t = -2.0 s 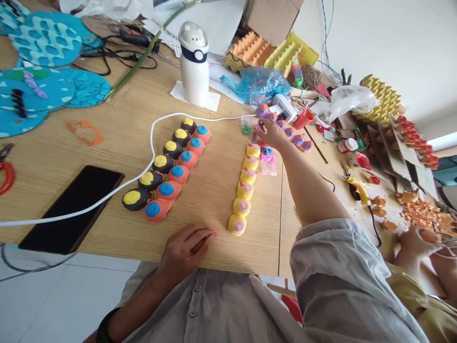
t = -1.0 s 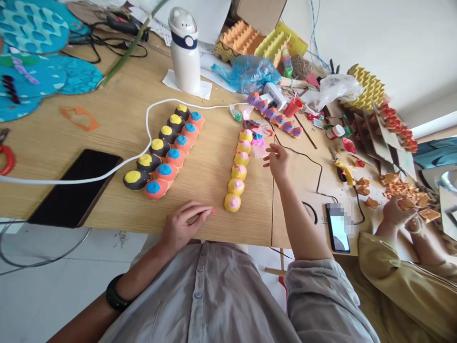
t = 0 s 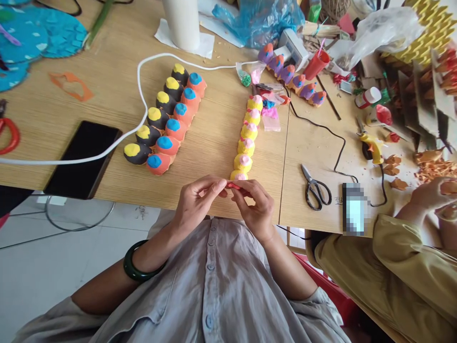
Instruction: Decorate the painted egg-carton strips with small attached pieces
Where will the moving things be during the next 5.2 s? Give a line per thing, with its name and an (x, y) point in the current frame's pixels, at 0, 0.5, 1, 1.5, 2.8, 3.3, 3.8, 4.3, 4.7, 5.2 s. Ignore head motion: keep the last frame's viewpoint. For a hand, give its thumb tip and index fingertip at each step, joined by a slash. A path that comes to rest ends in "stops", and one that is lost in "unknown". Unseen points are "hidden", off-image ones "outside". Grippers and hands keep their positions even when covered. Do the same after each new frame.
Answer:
left hand: (227, 181)/(231, 191) (231, 186)/(229, 190) (226, 179)/(226, 182) (227, 181)/(226, 184) (230, 186)/(233, 179) (226, 179)/(227, 182) (230, 182)/(232, 188) (233, 185)/(233, 185) (229, 181)/(230, 185) (229, 182)/(230, 184)
right hand: (232, 191)/(228, 184) (230, 192)/(224, 188) (244, 188)/(242, 180) (236, 184)/(232, 186) (232, 184)/(235, 187) (234, 185)/(234, 181) (231, 187)/(232, 184) (233, 188)/(228, 186) (231, 187)/(231, 186) (229, 186)/(230, 191)

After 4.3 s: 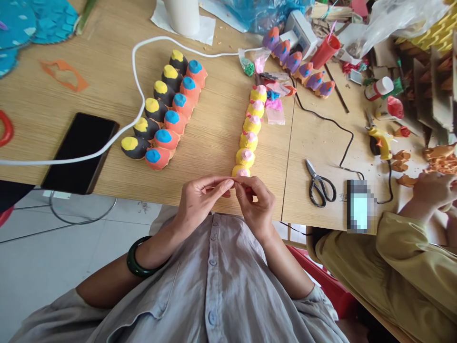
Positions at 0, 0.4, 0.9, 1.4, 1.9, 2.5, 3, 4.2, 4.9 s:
small red clay piece: (234, 181) (233, 179) (232, 178) (253, 161) (260, 140) (259, 137) (257, 137) hidden hidden
left hand: (235, 181)/(235, 181) (231, 177)/(232, 181) (230, 178)/(231, 180) (221, 173)/(227, 172) (219, 182)/(226, 181) (219, 181)/(225, 181) (220, 181)/(226, 182) (232, 186)/(233, 159) (232, 179)/(233, 157)
right hand: (235, 184)/(230, 182) (233, 183)/(233, 182) (231, 182)/(232, 187) (252, 159)/(254, 166) (256, 137)/(264, 145) (258, 136)/(264, 141) (258, 136)/(263, 142) (272, 153)/(272, 153) (265, 164)/(261, 166)

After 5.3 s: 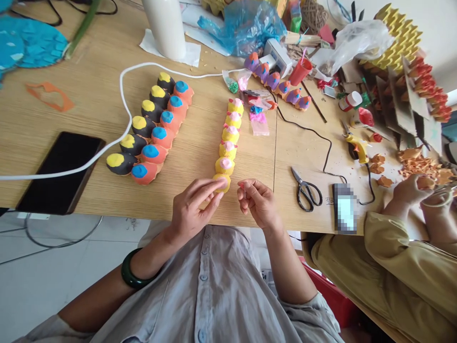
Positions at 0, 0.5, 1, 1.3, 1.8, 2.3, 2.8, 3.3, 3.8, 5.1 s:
small red clay piece: hidden hidden hidden hidden hidden (223, 199) (223, 200) (223, 199) (224, 199) (216, 188)
left hand: (221, 192)/(226, 181) (225, 200)/(229, 198) (223, 200)/(227, 197) (221, 198)/(225, 195) (218, 198)/(225, 198) (219, 199)/(224, 200) (221, 201)/(225, 200) (221, 200)/(225, 200) (220, 199)/(224, 201) (214, 187)/(216, 190)
right hand: (244, 181)/(239, 186) (230, 193)/(228, 205) (226, 194)/(225, 207) (225, 194)/(224, 207) (225, 193)/(222, 202) (225, 193)/(224, 204) (223, 195)/(223, 207) (223, 195)/(223, 206) (224, 195)/(224, 205) (225, 192)/(224, 195)

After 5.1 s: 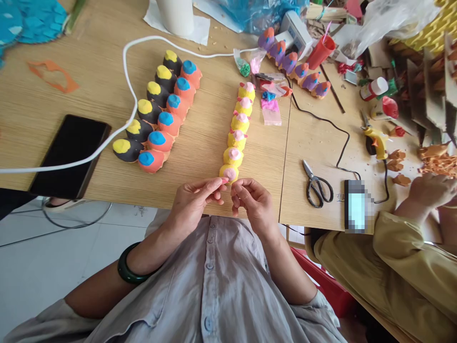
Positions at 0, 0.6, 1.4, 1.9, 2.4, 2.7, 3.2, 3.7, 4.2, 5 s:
small red clay piece: (225, 180) (225, 182) (223, 178) (221, 164) (228, 174) (228, 173) (230, 177) stops
left hand: (224, 179)/(225, 182) (225, 181)/(224, 184) (222, 181)/(224, 178) (219, 164)/(222, 166) (225, 172)/(229, 171) (225, 174)/(229, 172) (226, 177)/(230, 175) (226, 176)/(229, 177) (227, 178)/(231, 179) (227, 180)/(234, 181)
right hand: (235, 184)/(233, 188) (233, 186)/(232, 188) (232, 186)/(231, 188) (243, 180)/(242, 183) (237, 186)/(233, 171) (236, 184)/(231, 173) (234, 179)/(234, 178) (239, 180)/(236, 177) (233, 184)/(231, 178) (230, 184)/(230, 180)

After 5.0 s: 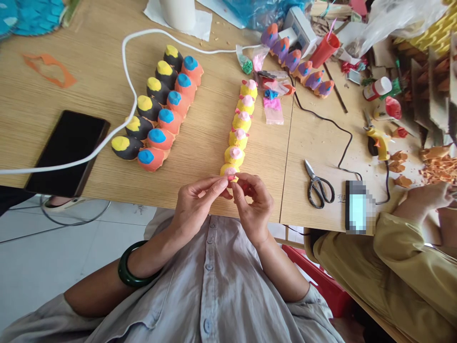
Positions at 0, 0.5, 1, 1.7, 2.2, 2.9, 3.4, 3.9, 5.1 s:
small red clay piece: (231, 178) (231, 180) (230, 178) (227, 150) stops
left hand: (229, 179)/(235, 181) (232, 184)/(236, 170) (232, 179)/(230, 178) (228, 147)/(226, 150) (229, 146)/(228, 149) (231, 146)/(229, 148) (227, 146)/(227, 145) (221, 153)/(227, 145) (221, 156)/(224, 149)
right hand: (232, 184)/(231, 179) (234, 183)/(234, 182) (230, 182)/(230, 182) (257, 169)/(253, 170) (255, 170)/(250, 170) (253, 172)/(248, 172) (256, 172)/(252, 170) (258, 171)/(255, 167) (256, 167)/(256, 173)

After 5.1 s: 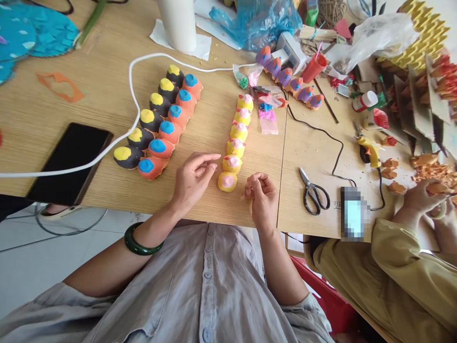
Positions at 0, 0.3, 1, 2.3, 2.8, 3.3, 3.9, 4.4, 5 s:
small red clay piece: hidden hidden (235, 195) (233, 194) (228, 183) (227, 184) (227, 184) (232, 188) (233, 189)
left hand: (218, 165)/(221, 158) (229, 183)/(238, 179) (231, 194)/(239, 192) (232, 195)/(236, 192) (225, 184)/(228, 184) (227, 184)/(225, 186) (226, 185)/(228, 185) (232, 190)/(235, 188) (232, 191)/(234, 179)
right hand: (251, 174)/(251, 180) (247, 182)/(243, 182) (239, 190)/(235, 200) (235, 191)/(232, 198) (236, 190)/(235, 197) (242, 194)/(238, 190) (241, 193)/(237, 199) (233, 188)/(235, 188) (233, 188)/(235, 193)

